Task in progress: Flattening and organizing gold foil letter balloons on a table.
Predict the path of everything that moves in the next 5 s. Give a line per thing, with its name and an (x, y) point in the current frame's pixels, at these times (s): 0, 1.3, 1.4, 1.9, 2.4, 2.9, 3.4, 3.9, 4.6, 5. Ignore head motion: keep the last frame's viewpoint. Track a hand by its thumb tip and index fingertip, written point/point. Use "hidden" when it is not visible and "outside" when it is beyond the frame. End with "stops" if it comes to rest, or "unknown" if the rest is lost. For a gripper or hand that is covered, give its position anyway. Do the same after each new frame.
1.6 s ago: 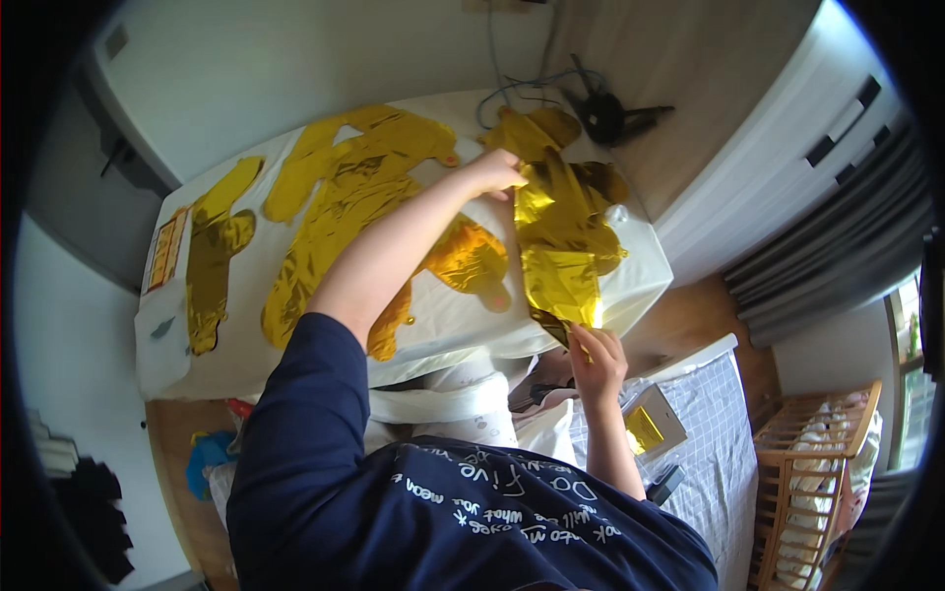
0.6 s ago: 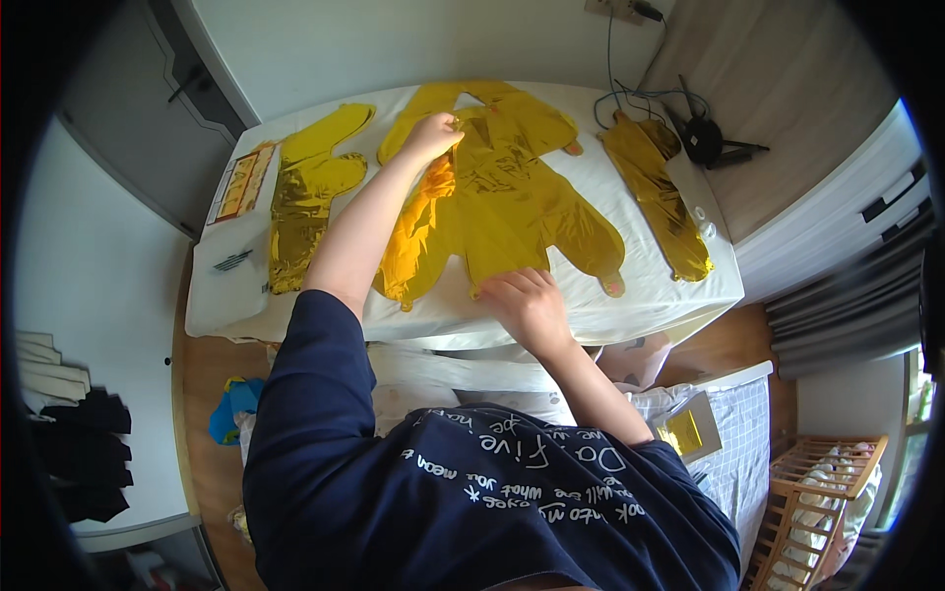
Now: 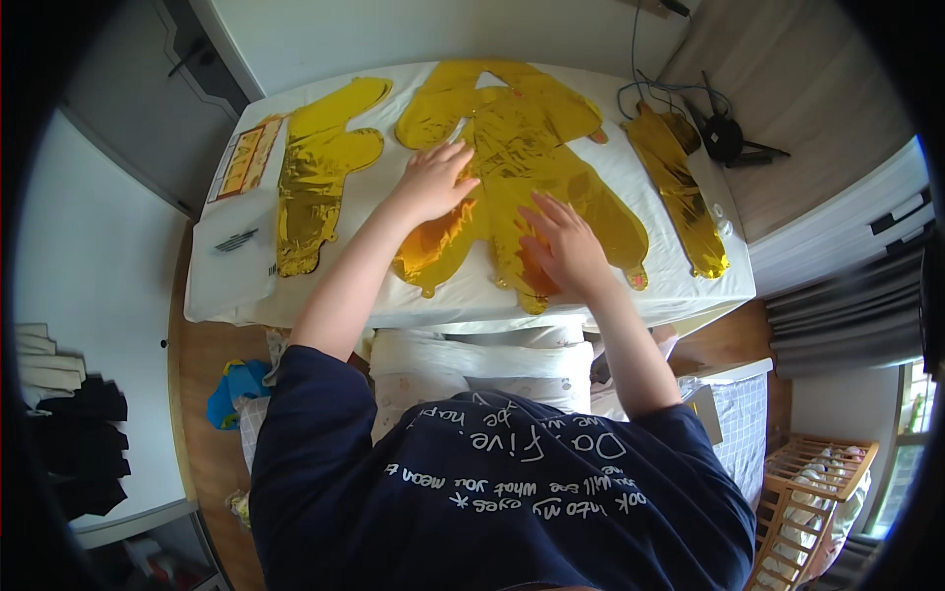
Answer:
left hand: (474, 177)/(465, 146) (485, 204)/(484, 163) (484, 205)/(484, 165) (486, 215)/(484, 170) (488, 213)/(484, 164) (490, 229)/(487, 167) (490, 231)/(486, 171) (490, 233)/(483, 171) (490, 234)/(487, 166) (489, 225)/(485, 156)
right hand: (529, 240)/(527, 212) (511, 236)/(524, 197) (510, 236)/(523, 197) (511, 245)/(524, 205) (516, 236)/(526, 199) (513, 240)/(524, 203) (509, 242)/(523, 203) (544, 211)/(557, 178) (559, 208)/(568, 179) (564, 201)/(576, 174)

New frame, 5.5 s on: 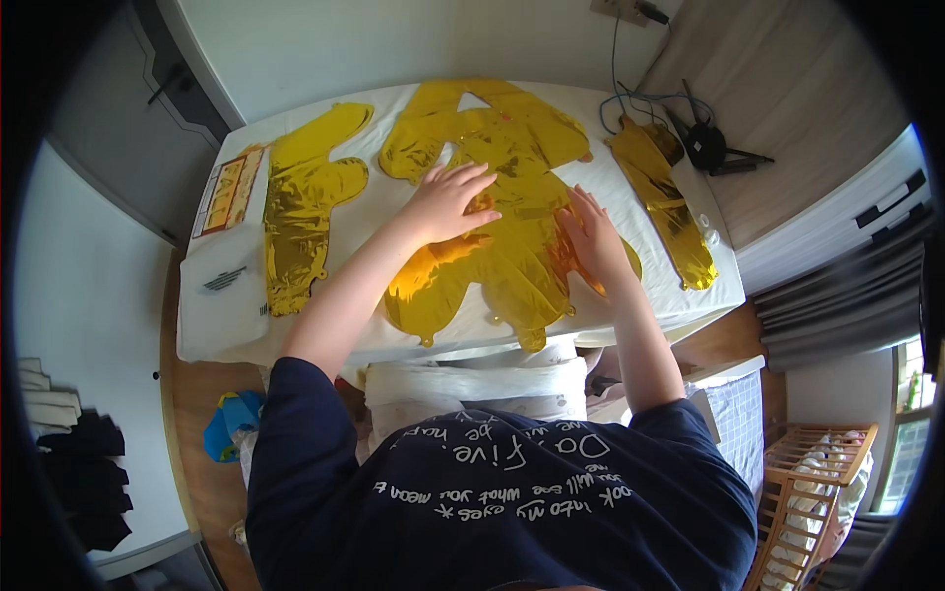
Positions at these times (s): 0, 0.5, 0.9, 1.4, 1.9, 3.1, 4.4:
right hand: (564, 214)/(571, 188) (582, 145)/(590, 129) (564, 148)/(580, 126) (559, 141)/(579, 126) (557, 134)/(579, 124) (515, 146)/(506, 130) (486, 134)/(488, 113)

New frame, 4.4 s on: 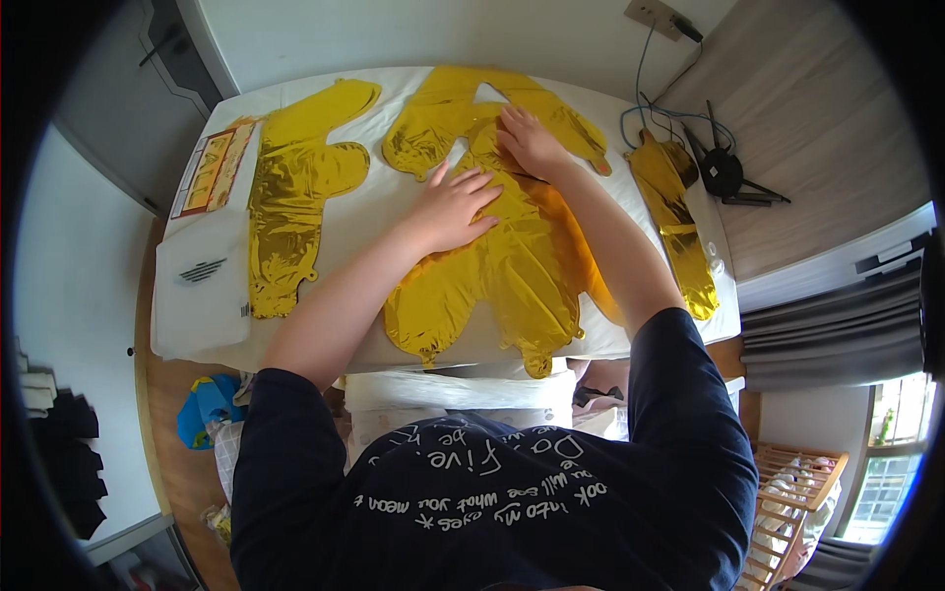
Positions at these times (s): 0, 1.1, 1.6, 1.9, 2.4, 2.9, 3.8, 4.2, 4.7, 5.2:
gold foil letter Y balloon: (567, 222) (567, 222) (577, 223) (552, 226) (537, 229) stops
right hand: (502, 132)/(505, 108) (618, 256)/(631, 258) (605, 267)/(600, 240) (550, 275)/(536, 253) (541, 224)/(552, 187) (526, 234)/(546, 191) (522, 237)/(546, 187) (522, 237)/(547, 187) (531, 209)/(550, 171) (518, 222)/(545, 175)

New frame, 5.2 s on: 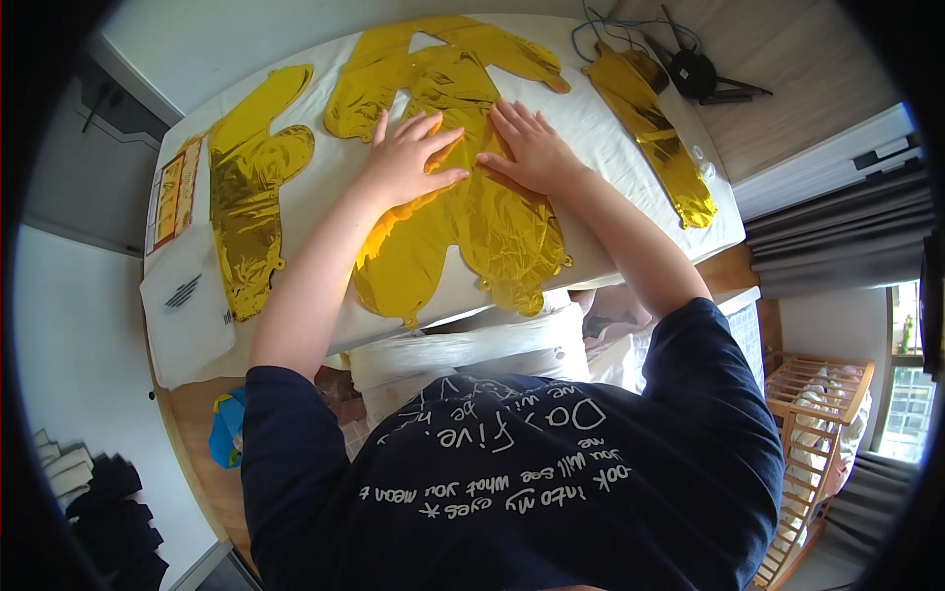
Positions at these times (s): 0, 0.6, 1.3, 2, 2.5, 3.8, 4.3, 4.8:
left hand: (460, 175)/(458, 130) (477, 177)/(481, 148) (525, 252)/(549, 210) (526, 241)/(543, 209) stops
right hand: (480, 158)/(499, 106) (475, 159)/(494, 106) (468, 160)/(487, 105) (471, 157)/(490, 105) (474, 144)/(492, 107) (473, 132)/(478, 81) (499, 96)/(512, 68) (466, 136)/(481, 90)

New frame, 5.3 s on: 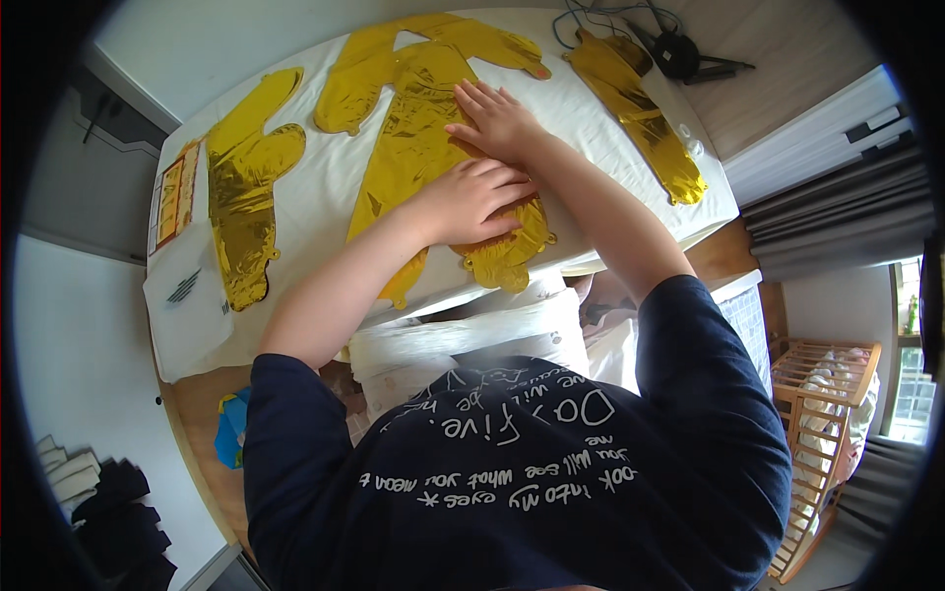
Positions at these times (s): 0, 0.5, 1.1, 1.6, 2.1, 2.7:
gold foil letter Y balloon: (450, 143) (450, 143) (450, 143) (439, 162) (475, 172) (470, 177)
left hand: (515, 223)/(533, 187) (520, 238)/(537, 191) (449, 227)/(431, 189) (372, 251)/(340, 260) (472, 172)/(458, 176) (478, 147)/(476, 136)

